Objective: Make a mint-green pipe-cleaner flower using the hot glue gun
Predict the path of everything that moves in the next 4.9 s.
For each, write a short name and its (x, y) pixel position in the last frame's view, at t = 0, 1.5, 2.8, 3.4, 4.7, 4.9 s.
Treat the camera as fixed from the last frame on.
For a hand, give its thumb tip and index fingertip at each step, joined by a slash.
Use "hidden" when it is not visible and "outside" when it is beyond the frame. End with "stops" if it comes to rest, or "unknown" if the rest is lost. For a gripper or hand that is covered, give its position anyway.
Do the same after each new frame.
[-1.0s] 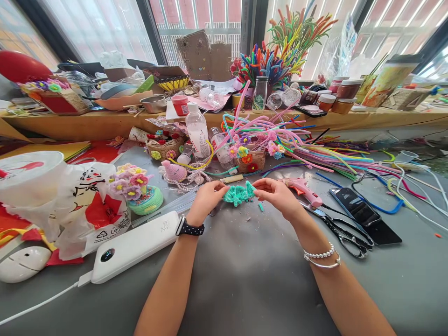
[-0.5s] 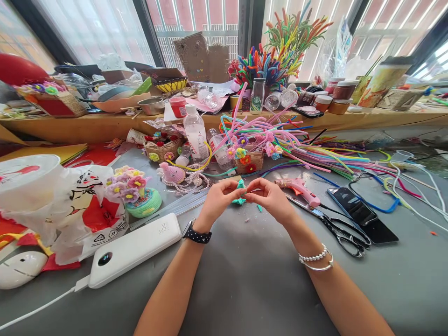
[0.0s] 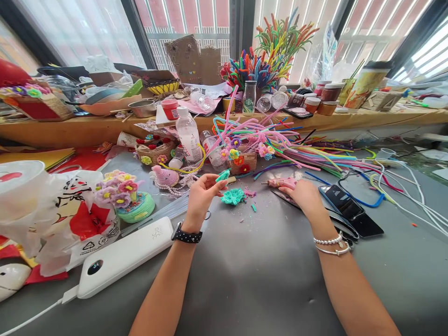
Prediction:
small mint-green pipe-cleaner petal: (223, 175) (236, 181) (236, 181) (236, 180) (220, 175) (221, 176)
pink hot glue gun: (287, 184) (276, 170) (277, 168) (278, 167) (283, 179) (300, 185)
left hand: (230, 181)/(223, 177) (238, 185)/(233, 184) (238, 185)/(232, 184) (237, 185)/(232, 183) (216, 175)/(216, 172) (218, 176)/(219, 175)
right hand: (284, 189)/(296, 193) (277, 183)/(283, 187) (282, 181)/(282, 182) (283, 180)/(283, 181) (274, 179)/(275, 178) (234, 194)/(230, 190)

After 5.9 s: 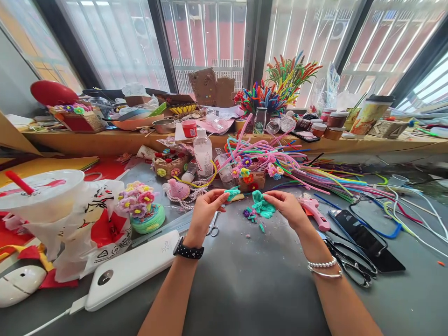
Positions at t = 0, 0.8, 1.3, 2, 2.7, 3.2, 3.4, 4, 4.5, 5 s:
mint-green pipe-cleaner flower: (262, 205) (261, 212) (259, 211) (256, 210) (253, 202) (247, 205) (251, 213) (246, 208) (245, 204) (244, 204)
small mint-green pipe-cleaner petal: (232, 193) (246, 206) (246, 206) hidden hidden hidden hidden hidden hidden hidden
left hand: (231, 195)/(229, 193) (246, 204)/(246, 203) (248, 206)/(248, 204) (246, 202)/(243, 204) (249, 203)/(244, 194) (247, 202)/(242, 195) (251, 210)/(249, 201) (247, 203)/(236, 194) (247, 202)/(237, 192) (246, 201)/(239, 192)
right hand: (263, 196)/(260, 196) (260, 202)/(258, 201) (259, 202)/(256, 202) (257, 200)/(255, 200) (259, 195)/(258, 195) (253, 201)/(253, 198) (253, 202)/(250, 195) (252, 200)/(251, 200) (254, 198)/(250, 195) (255, 199)/(251, 195)

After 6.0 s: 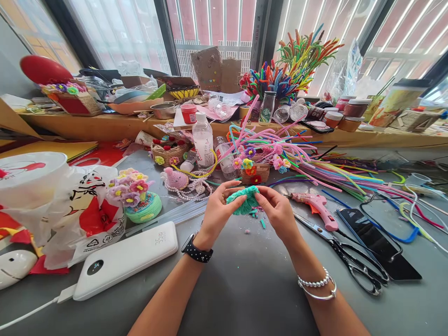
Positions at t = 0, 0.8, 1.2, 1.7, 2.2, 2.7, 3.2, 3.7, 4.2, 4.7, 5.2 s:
right hand: (256, 195)/(250, 190) (257, 191)/(252, 201) (256, 194)/(250, 196) (259, 194)/(251, 195) (257, 194)/(251, 199) (257, 196)/(252, 200) (257, 196)/(253, 204) (256, 197)/(255, 207) (256, 197)/(254, 205) (253, 197)/(249, 203) (251, 195)/(247, 197)

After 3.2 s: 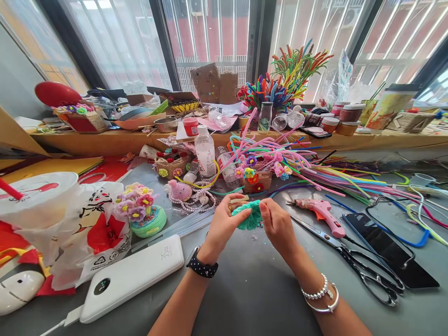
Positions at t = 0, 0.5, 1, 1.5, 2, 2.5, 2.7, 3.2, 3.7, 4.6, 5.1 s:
mint-green pipe-cleaner flower: (249, 215) (249, 215) (249, 214) (246, 215) (245, 209) (243, 205) (243, 205) (242, 205) (239, 204) (240, 200) (239, 221)
left hand: (253, 209)/(245, 198) (253, 209)/(245, 198) (254, 208)/(246, 197) (251, 209)/(243, 197) (247, 203)/(239, 194) (247, 204)/(245, 199) (247, 204)/(245, 199) (246, 203)/(245, 201) (244, 202)/(242, 198) (240, 201)/(237, 198) (239, 219)/(235, 214)
right hand: (261, 205)/(257, 212) (260, 206)/(259, 216) (260, 206)/(258, 214) (257, 206)/(253, 211) (256, 204)/(251, 206) (255, 206)/(250, 204) (255, 207)/(250, 203) (253, 209)/(248, 205) (256, 203)/(248, 202) (255, 202)/(247, 210) (269, 193)/(262, 203)

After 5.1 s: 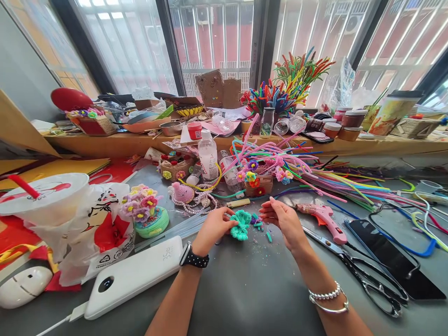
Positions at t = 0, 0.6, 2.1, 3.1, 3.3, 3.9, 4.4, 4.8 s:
left hand: (240, 223)/(236, 217) (231, 216)/(233, 215) stops
right hand: (269, 197)/(263, 207) (261, 224)/(262, 227) (261, 224)/(261, 226) (262, 224)/(261, 231) (267, 225)/(261, 221) (349, 221)/(342, 219) (337, 227)/(336, 230) (335, 227)/(335, 233)

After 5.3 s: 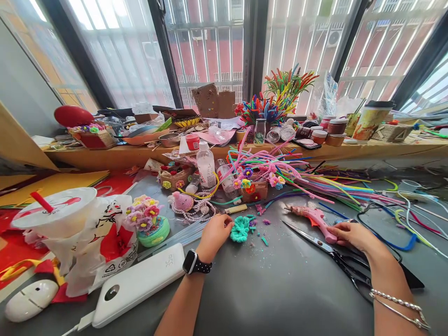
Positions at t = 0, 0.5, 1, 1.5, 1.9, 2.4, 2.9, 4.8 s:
pink hot glue gun: (315, 218) (316, 217) (312, 213) (314, 211) (307, 211) (312, 217) stops
left hand: (232, 223)/(233, 223) (234, 198)/(231, 186) (234, 170)/(232, 163) (226, 168)/(226, 169) (226, 172)/(225, 168) (222, 195)/(222, 193) (222, 198)/(220, 194) (227, 201)/(226, 198)
right hand: (326, 227)/(329, 232) (324, 214)/(326, 221) (311, 215)/(310, 223) (303, 216)/(302, 223) (302, 208)/(299, 211) (317, 190)/(317, 194) (329, 191)/(329, 183) unknown

